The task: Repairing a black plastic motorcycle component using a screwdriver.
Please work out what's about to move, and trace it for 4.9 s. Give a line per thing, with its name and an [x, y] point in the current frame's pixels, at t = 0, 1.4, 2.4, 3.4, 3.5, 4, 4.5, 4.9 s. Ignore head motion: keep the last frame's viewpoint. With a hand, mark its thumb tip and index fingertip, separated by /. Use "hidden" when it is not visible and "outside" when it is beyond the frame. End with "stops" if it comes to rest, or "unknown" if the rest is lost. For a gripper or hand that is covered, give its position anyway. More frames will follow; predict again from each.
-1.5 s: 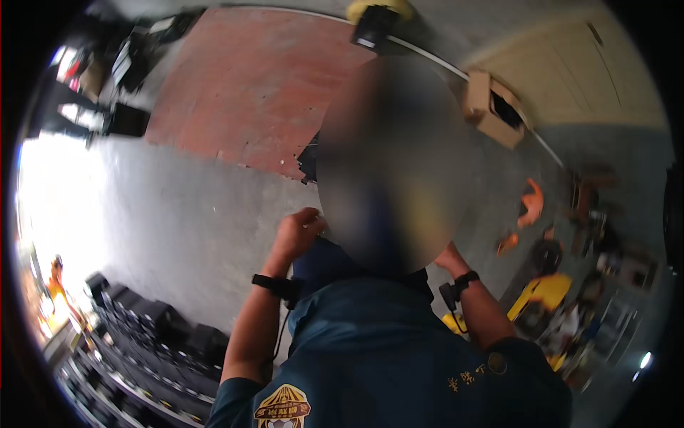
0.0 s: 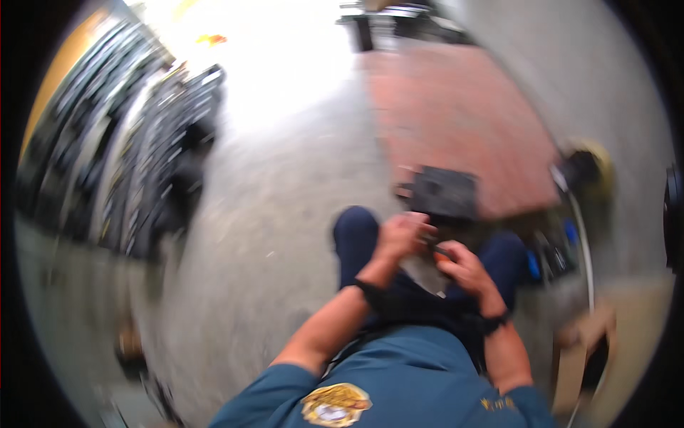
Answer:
screwdriver with black and orange handle: [439, 253] [450, 192] [528, 204] [577, 282] [577, 282] [577, 278] [580, 279] [581, 260]
left hand: [420, 213]/[427, 219] [399, 171]/[397, 182] [377, 159]/[383, 170] [383, 163]/[385, 172] stops
right hand: [440, 264]/[438, 249] [481, 188]/[469, 193] [555, 220]/[550, 217] [583, 288]/[589, 288] [583, 287]/[588, 288] [581, 283]/[587, 283] [584, 283]/[591, 283] [587, 267]/[593, 265]

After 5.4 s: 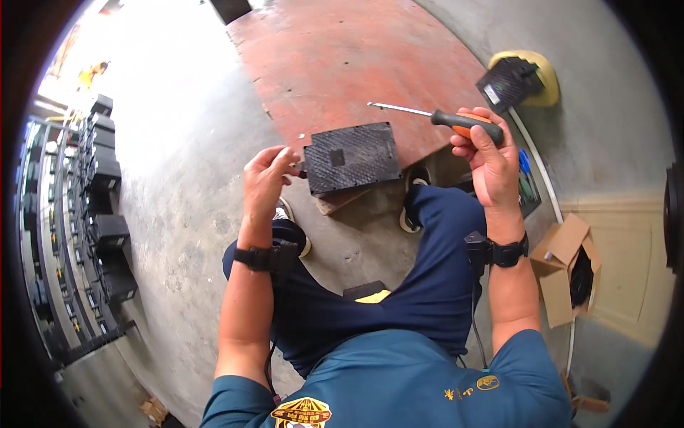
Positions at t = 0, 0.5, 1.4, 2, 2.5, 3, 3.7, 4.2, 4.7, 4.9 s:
screwdriver with black and orange handle: [445, 119] [357, 100] [379, 101] [379, 104] [379, 107] [373, 107] [348, 118] [334, 122] [302, 130] [293, 136]
small metal screw: [370, 104] [282, 114] [307, 122] [309, 126] [314, 136] [312, 135] [300, 141] [300, 144] hidden hidden
left hand: [288, 149]/[292, 151] [291, 133]/[286, 115] [304, 130]/[301, 116] [309, 131]/[304, 111] [311, 143]/[313, 117] [312, 142]/[312, 119] [271, 112]/[264, 103] [269, 107]/[261, 101] [268, 107]/[260, 102] [293, 122]/[277, 118]
right hand: [480, 127]/[479, 111] [400, 89]/[390, 81] [424, 80]/[410, 79] [421, 82]/[410, 80] [417, 84]/[409, 79] [405, 81]/[400, 85] [366, 98]/[368, 99] [343, 109]/[347, 104] [311, 128]/[307, 108] [326, 115]/[324, 100]

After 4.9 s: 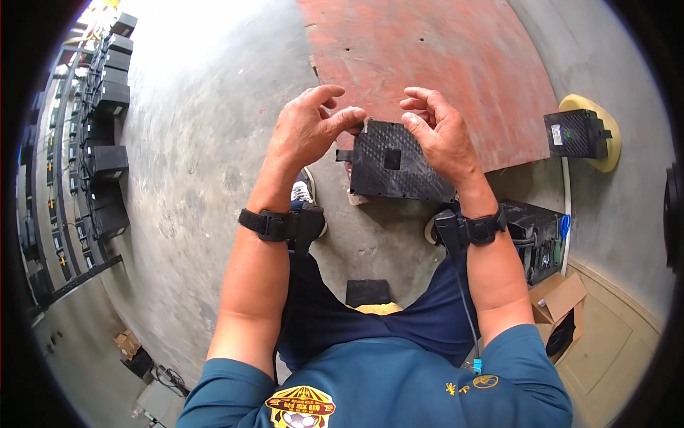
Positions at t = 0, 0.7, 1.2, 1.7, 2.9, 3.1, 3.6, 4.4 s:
left hand: [362, 111]/[338, 93] [367, 129]/[354, 106] [375, 127]/[357, 107] [372, 127]/[360, 112] [362, 131]/[347, 113] [338, 125]/[343, 109] [343, 126]/[341, 105] [349, 129]/[340, 105]
right hand: [406, 116]/[407, 93] [435, 127]/[433, 110] [427, 124]/[425, 109] [417, 130]/[414, 116] [378, 164]/[381, 147] [366, 163]/[373, 149] stops

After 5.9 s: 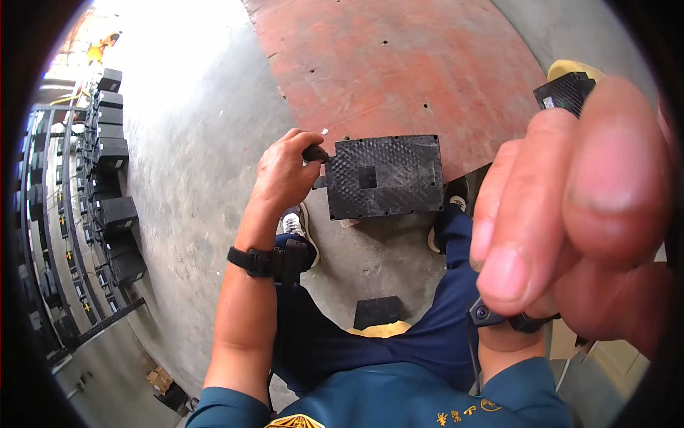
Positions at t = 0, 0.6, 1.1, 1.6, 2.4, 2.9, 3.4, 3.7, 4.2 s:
left hand: [316, 160]/[317, 139] [321, 160]/[312, 138] [331, 160]/[327, 145] [332, 156]/[322, 144] [335, 154]/[324, 142] [336, 159]/[326, 140] [337, 155]/[331, 141] [343, 153]/[328, 142] [344, 152]/[335, 138]
right hand: [621, 369]/[615, 121] [622, 203]/[423, 22] [374, 131]/[366, 127] [360, 159]/[356, 150] [355, 159]/[352, 152] [355, 161]/[352, 152] [361, 151]/[356, 144] [360, 147]/[355, 141] [362, 140]/[355, 127]

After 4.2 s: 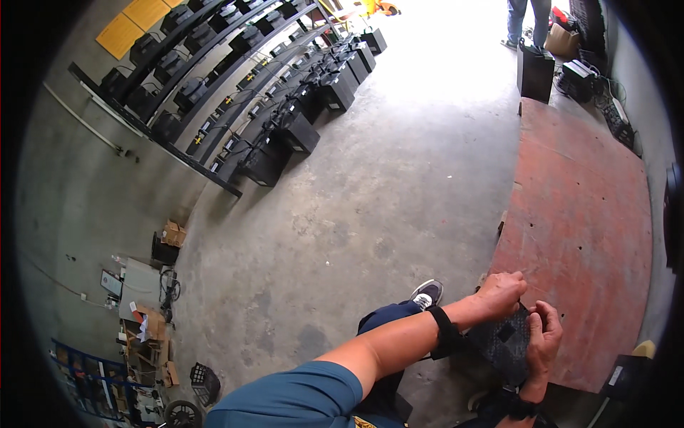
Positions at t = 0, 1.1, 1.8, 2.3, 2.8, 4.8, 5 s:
left hand: [513, 306]/[517, 293] [532, 298]/[533, 285] [538, 297]/[539, 284] [540, 296]/[540, 283] [538, 296]/[538, 283] [535, 272]/[532, 262] [534, 270]/[531, 260]
right hand: [534, 314]/[537, 303] [512, 306]/[522, 295] [509, 310]/[517, 296] [511, 308]/[519, 294] [511, 309]/[519, 292] [514, 308]/[521, 288] [510, 303]/[517, 285]

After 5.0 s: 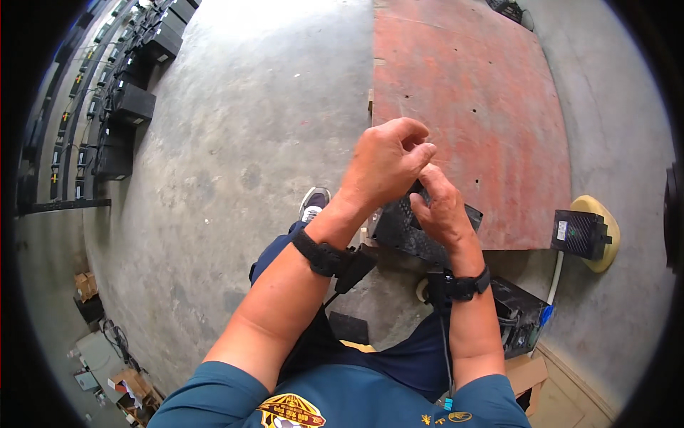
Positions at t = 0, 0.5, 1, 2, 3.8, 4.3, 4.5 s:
left hand: [430, 146]/[422, 135] [440, 152]/[432, 141] stops

